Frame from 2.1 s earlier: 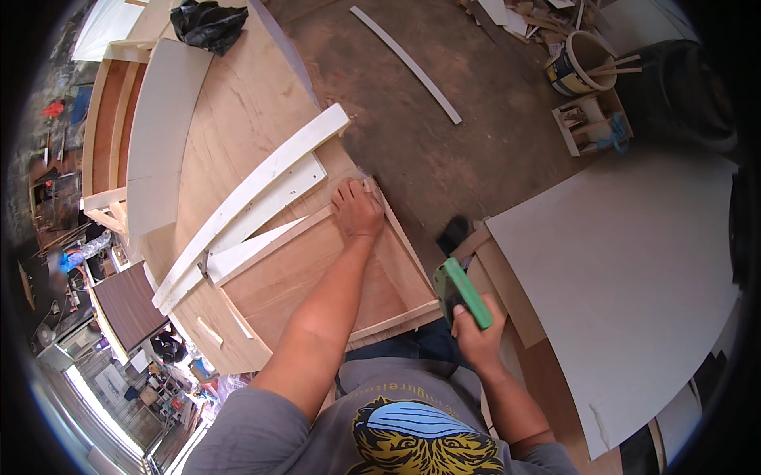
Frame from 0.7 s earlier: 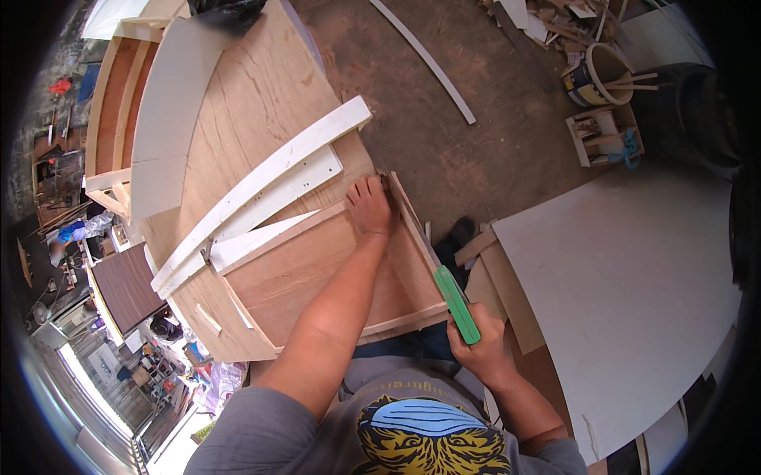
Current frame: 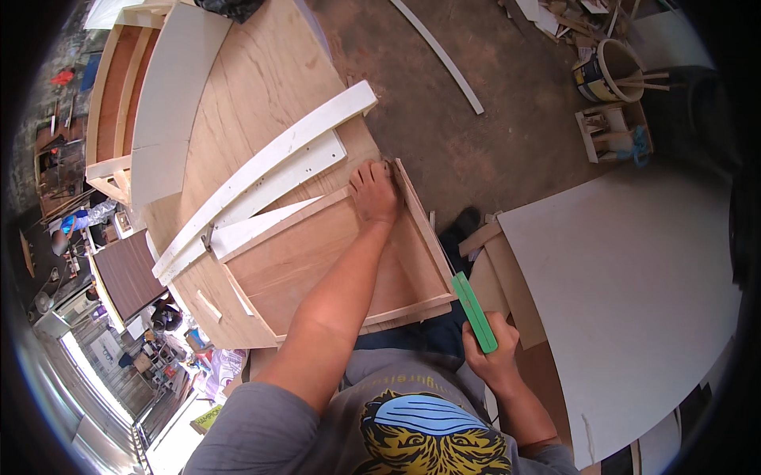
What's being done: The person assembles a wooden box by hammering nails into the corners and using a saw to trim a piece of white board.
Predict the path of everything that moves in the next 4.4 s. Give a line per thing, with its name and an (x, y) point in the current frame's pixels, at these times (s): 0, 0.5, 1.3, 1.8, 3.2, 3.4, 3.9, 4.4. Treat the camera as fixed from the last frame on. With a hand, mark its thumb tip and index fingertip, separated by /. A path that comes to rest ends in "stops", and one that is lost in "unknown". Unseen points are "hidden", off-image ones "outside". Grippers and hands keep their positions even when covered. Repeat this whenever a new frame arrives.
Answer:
shallow wooden drawer box: (333, 255) (335, 257) (334, 259) (314, 265) (344, 255) stops
hand saw with green handle: (454, 273) (453, 273) (464, 271) (407, 240) (456, 257) (468, 247) (446, 231) (443, 224)
left hand: (388, 173)/(382, 167) (386, 171)/(380, 166) (387, 171)/(380, 166) (337, 167)/(331, 161) (404, 162)/(396, 160) stops
right hand: (462, 326)/(472, 323) (462, 326)/(471, 323) (483, 317)/(491, 314) (461, 294)/(469, 292) (488, 317)/(494, 319) (496, 311)/(503, 315) (482, 286)/(491, 290) (477, 285)/(490, 293)

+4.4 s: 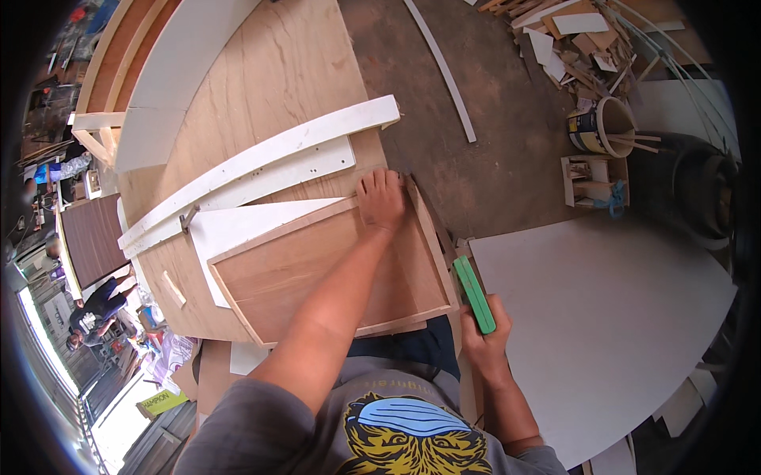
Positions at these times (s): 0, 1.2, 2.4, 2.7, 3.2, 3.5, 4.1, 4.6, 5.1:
shallow wooden drawer box: (332, 264) (329, 271) (230, 312) (207, 330) (208, 331) (203, 335) (179, 346) (161, 336) (132, 383)
hand saw with green handle: (454, 254) (476, 275) (240, 165) stops
hammer with wooden handle: (189, 217) (189, 217) (187, 224) (204, 215) (244, 198) (229, 215) (150, 186) (109, 235) hidden
left hand: (399, 183)/(393, 180) (366, 178)/(360, 174) (185, 255)/(198, 257) (163, 291)/(172, 294) (160, 311)/(167, 311) (159, 322)/(164, 319) (141, 345)/(148, 343) (102, 340)/(112, 337) (66, 383)/(75, 371)
right hand: (465, 310)/(477, 319) (472, 324)/(482, 307) (221, 204)/(214, 189) (240, 203)/(239, 190) (284, 193)/(290, 183) (265, 213)/(269, 202) (176, 175)/(185, 168) (157, 209)/(172, 213) (33, 207)/(66, 221)

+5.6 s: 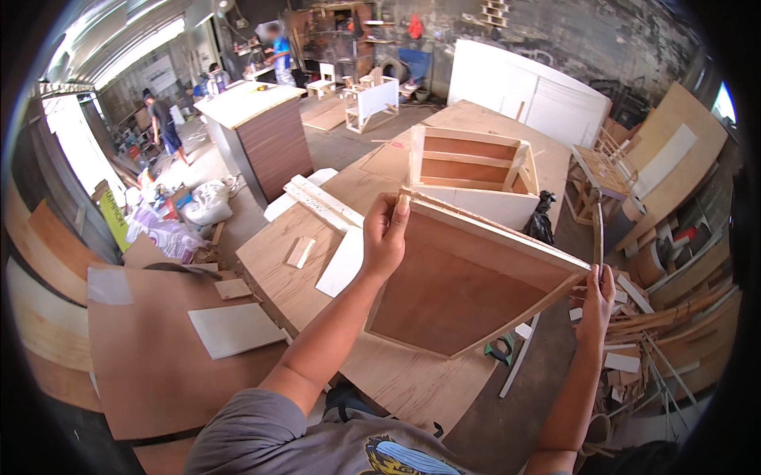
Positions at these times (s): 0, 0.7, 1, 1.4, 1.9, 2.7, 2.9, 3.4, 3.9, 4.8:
shallow wooden drawer box: (470, 275) (432, 272) (426, 271) stops
hammer with wooden handle: (598, 235) (531, 245) (458, 233) (438, 224) (442, 223) (437, 223) stops
left hand: (404, 201)/(405, 211) (407, 227)/(412, 216) (408, 223)/(421, 212) (410, 225)/(415, 226) (410, 225)/(412, 229) (413, 227)/(415, 230) stops
right hand: (596, 265)/(588, 270) (535, 289)/(528, 287) (464, 276)/(473, 275) (449, 261)/(460, 258) (452, 260)/(463, 258) (445, 261)/(460, 256) stops

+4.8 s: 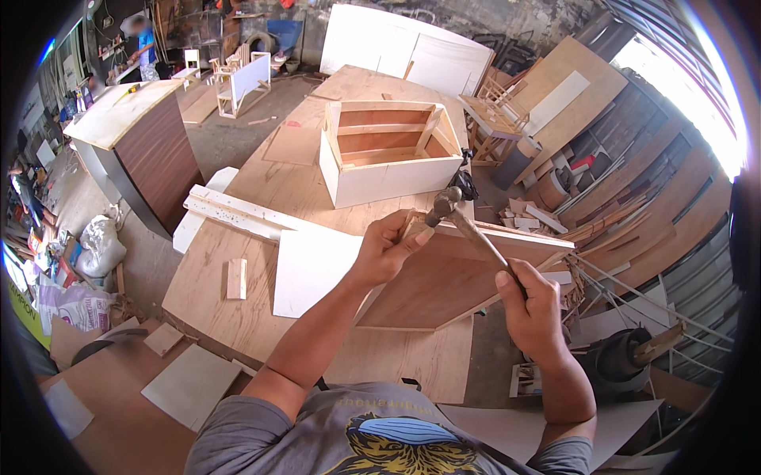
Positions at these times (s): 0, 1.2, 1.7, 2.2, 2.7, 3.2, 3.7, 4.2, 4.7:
shallow wooden drawer box: (453, 270) (452, 269) (454, 272) (454, 272) (453, 270) (452, 271) (428, 258) (335, 252) (311, 283)
hammer with wooden handle: (477, 235) (476, 236) (478, 238) (478, 238) (481, 237) (484, 237) (562, 245) (451, 280) hidden
left hand: (426, 233)/(427, 229) (426, 235)/(424, 232) (427, 235)/(423, 236) (427, 237)/(427, 233) (427, 237)/(425, 235) (427, 236)/(423, 238) (383, 195)/(376, 218) (329, 146)/(311, 168) (355, 202)/(330, 212)
right hand: (509, 272)/(512, 261) (510, 275)/(512, 267) (509, 277)/(510, 268) (510, 277)/(511, 268) (510, 276)/(512, 267) (513, 275)/(513, 269) (561, 279)/(546, 279) (449, 298)/(439, 302) (364, 321)/(360, 321)

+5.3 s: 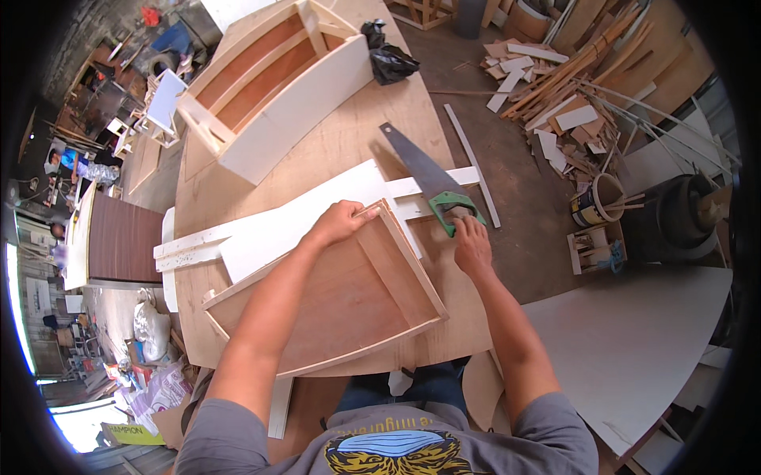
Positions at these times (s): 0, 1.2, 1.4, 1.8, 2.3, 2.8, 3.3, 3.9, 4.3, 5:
shallow wooden drawer box: (333, 291) (382, 303) stops
hand saw with green handle: (433, 180) (514, 264) (512, 267) (514, 265) (498, 261) (490, 255) (482, 259) (482, 257) (489, 261) (509, 276)
flat white board offcut: (303, 222) (303, 222) (303, 222) (303, 222) (318, 232) (311, 225) (277, 199) (270, 230) (282, 234) (270, 234)
left hand: (375, 212)/(354, 227) (462, 241)/(452, 232) (459, 241)/(453, 229) (437, 228)/(427, 217) (295, 221)/(276, 210) (289, 201)/(269, 197) (239, 179)/(218, 179) (231, 209)/(220, 205) (255, 211)/(237, 205) (460, 249)/(451, 229)
right hand: (460, 239)/(456, 224) (515, 302)/(520, 298) (510, 308)/(517, 304) (513, 306)/(518, 302) (501, 310)/(507, 308) (487, 302)/(494, 299) (480, 304)/(487, 303) (478, 305)/(485, 303) (490, 304)/(497, 301) (507, 317)/(515, 312)

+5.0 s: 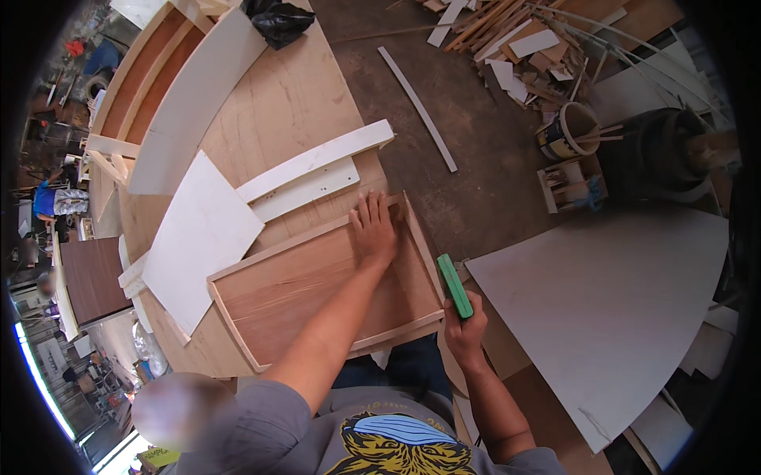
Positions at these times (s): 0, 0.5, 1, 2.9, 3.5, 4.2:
hand saw with green handle: (440, 256) (447, 258) (441, 263) (434, 253) (429, 234) (430, 243)
right hand: (448, 301)/(459, 294) (457, 303)/(468, 295) (451, 309)/(462, 299) (447, 304)/(455, 294) (443, 282)/(451, 273) (439, 285)/(447, 277)

